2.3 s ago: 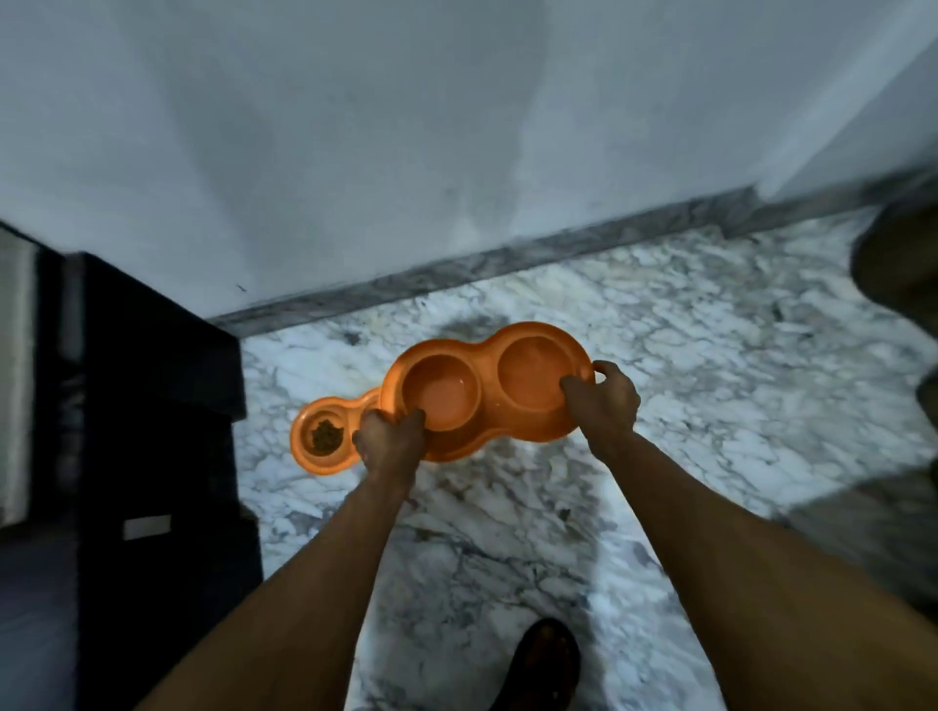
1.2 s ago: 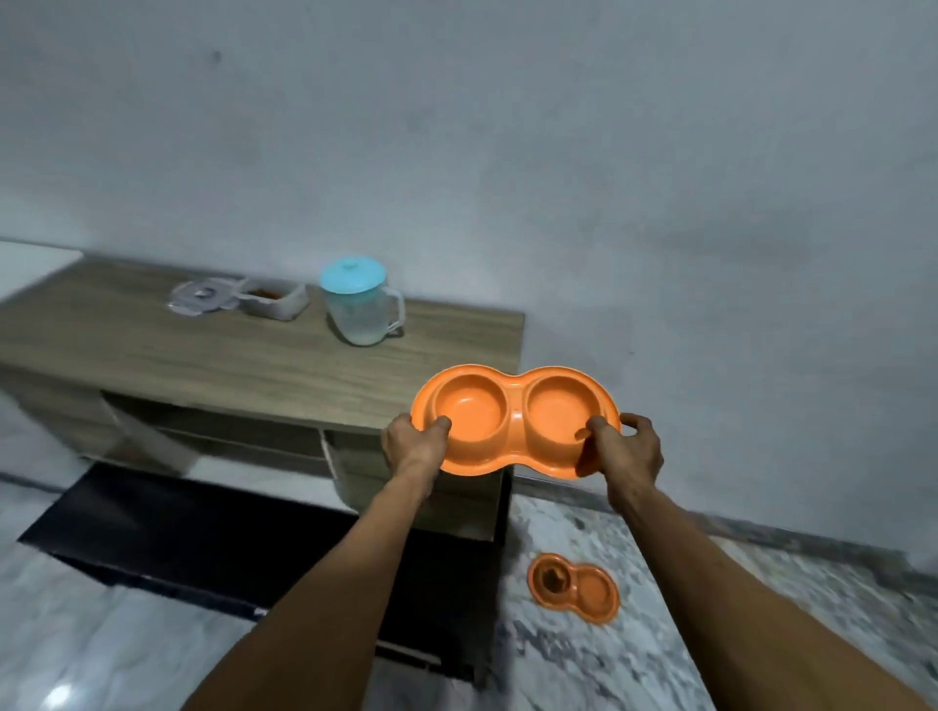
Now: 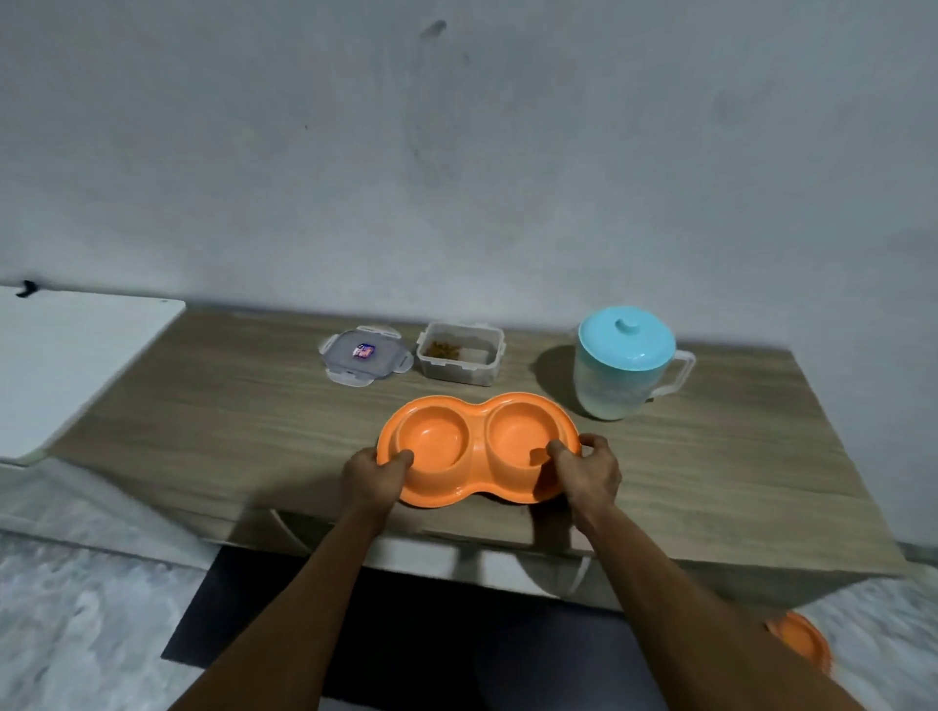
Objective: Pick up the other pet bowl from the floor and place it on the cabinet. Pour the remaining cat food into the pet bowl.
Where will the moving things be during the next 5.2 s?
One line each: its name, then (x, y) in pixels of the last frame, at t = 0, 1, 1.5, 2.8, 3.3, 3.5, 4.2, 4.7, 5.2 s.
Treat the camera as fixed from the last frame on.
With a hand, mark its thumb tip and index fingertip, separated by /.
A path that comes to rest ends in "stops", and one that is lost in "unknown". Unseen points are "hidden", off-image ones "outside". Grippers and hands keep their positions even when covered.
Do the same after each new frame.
orange double pet bowl: (478, 447) (462, 441) stops
clear plastic cat food box: (460, 353) (460, 353) (465, 351) (430, 388) (423, 390) (422, 395) (453, 349) (461, 351) (461, 353)
left hand: (412, 448)/(407, 462) (418, 438)/(380, 424) (420, 479)/(388, 421) (415, 478)/(391, 417) (413, 476)/(391, 420) (413, 476)/(393, 421) (413, 476)/(387, 418) (417, 476)/(387, 419) (417, 459)/(379, 412)
right hand: (550, 436)/(580, 433) (499, 350)/(511, 368) (488, 347)/(497, 355) (441, 424)/(450, 414) (436, 433)/(445, 422) (442, 439)/(446, 425) (469, 363)/(482, 368) (489, 352)/(500, 357) (520, 333)/(519, 342)

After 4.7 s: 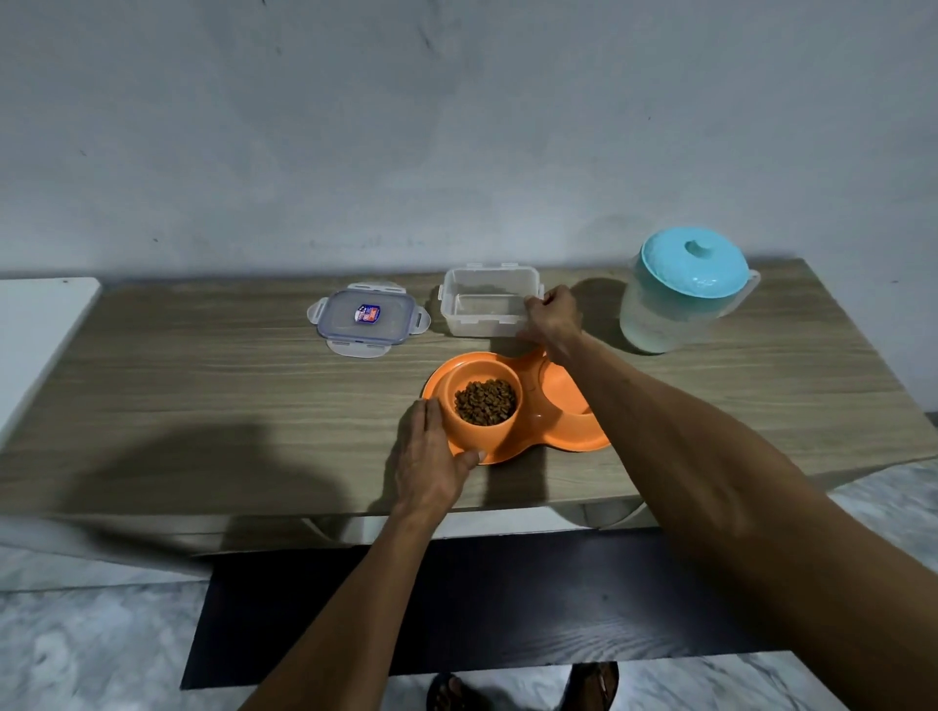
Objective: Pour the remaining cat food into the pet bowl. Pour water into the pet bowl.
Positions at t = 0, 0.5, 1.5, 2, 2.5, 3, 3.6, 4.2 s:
water pitcher with blue lid: (682, 289) (682, 289) (682, 289) (691, 302) (678, 323) stops
left hand: (482, 450)/(429, 392) (493, 433)/(426, 386) (589, 427)/(526, 366) stops
right hand: (528, 298)/(538, 301) (589, 270)/(582, 281) (731, 263)/(733, 276) (744, 266)/(751, 273) (733, 268)/(741, 280) (733, 267)/(752, 285) (739, 263)/(758, 281) (740, 263)/(759, 280)

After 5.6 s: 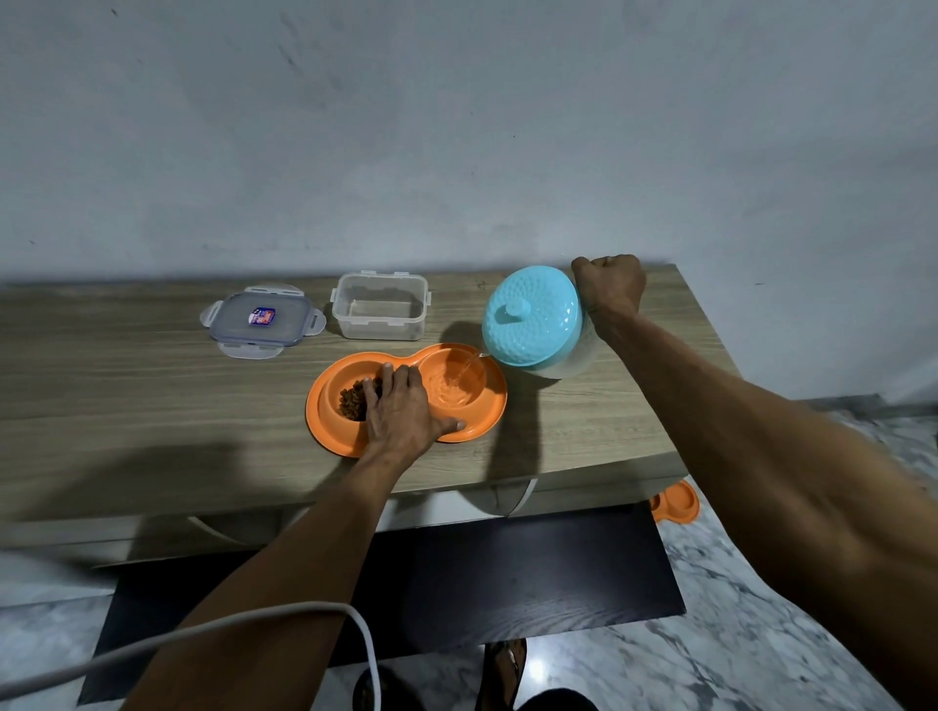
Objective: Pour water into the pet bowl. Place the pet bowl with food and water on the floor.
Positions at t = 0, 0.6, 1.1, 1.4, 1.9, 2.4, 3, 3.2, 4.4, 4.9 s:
orange double pet bowl: (407, 399) (409, 398) (410, 396) (412, 396) (413, 395) (405, 398) (519, 431) (643, 452) outside (820, 459)
water pitcher with blue lid: (538, 321) (535, 317) (531, 291) stops
left hand: (464, 421)/(412, 365) (466, 422)/(413, 365) (464, 418)/(411, 363) (462, 422)/(409, 366) (442, 384)/(382, 354) (342, 398)/(315, 408) (447, 417)/(425, 416) (562, 427)/(530, 420) (894, 412)/(852, 417) (779, 455)/(756, 461)
right hand: (583, 270)/(593, 286) (579, 277)/(585, 283) (570, 273)/(580, 277) (565, 275)/(570, 277) (601, 307)/(585, 318) (474, 382)/(501, 396) (597, 429)/(612, 451) (723, 457)/(740, 482) outside (857, 462)/(857, 468)

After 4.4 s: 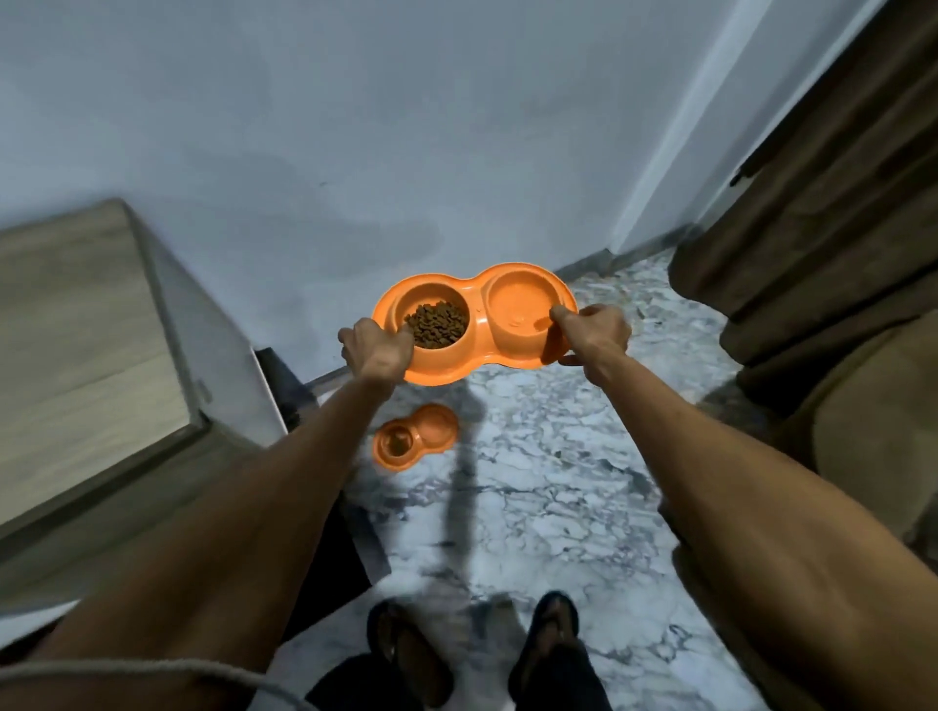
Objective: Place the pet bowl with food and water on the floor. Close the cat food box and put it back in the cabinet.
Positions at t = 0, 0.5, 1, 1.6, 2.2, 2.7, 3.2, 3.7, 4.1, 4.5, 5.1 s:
orange double pet bowl: (476, 323) (501, 356) (500, 391) (500, 399) (508, 405) stops
left hand: (404, 322)/(381, 339) (465, 366)/(451, 379) (473, 404)/(465, 415) (477, 412)/(472, 417) (464, 363)/(447, 386) (324, 371)/(300, 394) outside outside outside outside outside
right hand: (551, 310)/(566, 321) (535, 344)/(545, 348) (525, 381)/(533, 382) (526, 390)/(530, 392) (518, 342)/(519, 346) (412, 340)/(424, 350) outside outside outside outside outside

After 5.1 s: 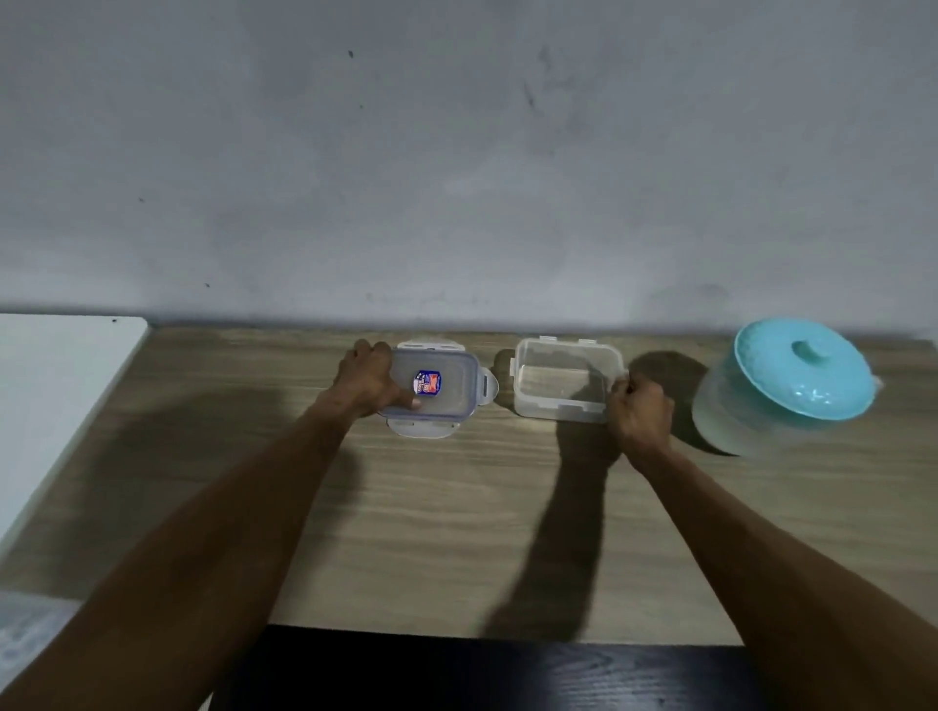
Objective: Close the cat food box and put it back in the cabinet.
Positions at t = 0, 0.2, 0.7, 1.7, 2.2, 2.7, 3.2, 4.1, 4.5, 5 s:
clear plastic cat food box: (566, 378) (566, 379) (569, 383) (566, 379) (555, 383) (557, 383) (564, 380) (574, 426) (608, 584) outside
clip-on box lid with label: (428, 386) (430, 382) (513, 331) (565, 366) (559, 368) (561, 369) (567, 366) (579, 411) (617, 572) outside
left hand: (422, 406)/(388, 362) (387, 369)/(385, 368) (460, 310)/(464, 310) (544, 366)/(508, 333) (538, 378)/(516, 357) (541, 379)/(520, 361) (542, 376)/(519, 364) (544, 418)/(537, 419) (563, 589)/(543, 584) outside
right hand: (626, 375)/(616, 392) (623, 371)/(613, 390) (635, 376)/(618, 382) (589, 372)/(632, 320) (559, 425)/(561, 328) (557, 426)/(560, 328) (605, 367)/(605, 376) (624, 412)/(613, 420) (683, 564)/(655, 557) outside

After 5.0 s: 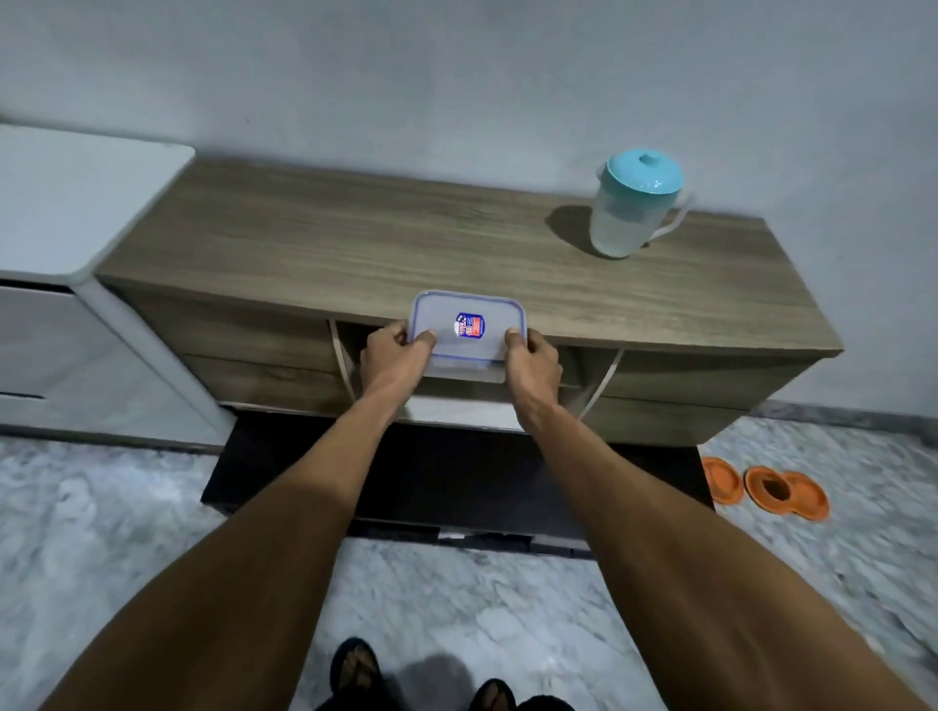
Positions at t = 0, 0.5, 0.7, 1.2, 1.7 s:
clear plastic cat food box: (467, 339) (413, 373) (411, 353) (406, 345) (401, 351)
clip-on box lid with label: (469, 325) (412, 366) (410, 346) (404, 336) (399, 339)
left hand: (436, 328)/(434, 338) (392, 375)/(377, 369) (389, 352)/(371, 345) (373, 348)/(370, 349) (367, 399)/(361, 396)
right hand: (513, 331)/(501, 335) (446, 366)/(439, 372) (444, 351)/(445, 356) (433, 337)/(431, 340) (457, 376)/(459, 374)

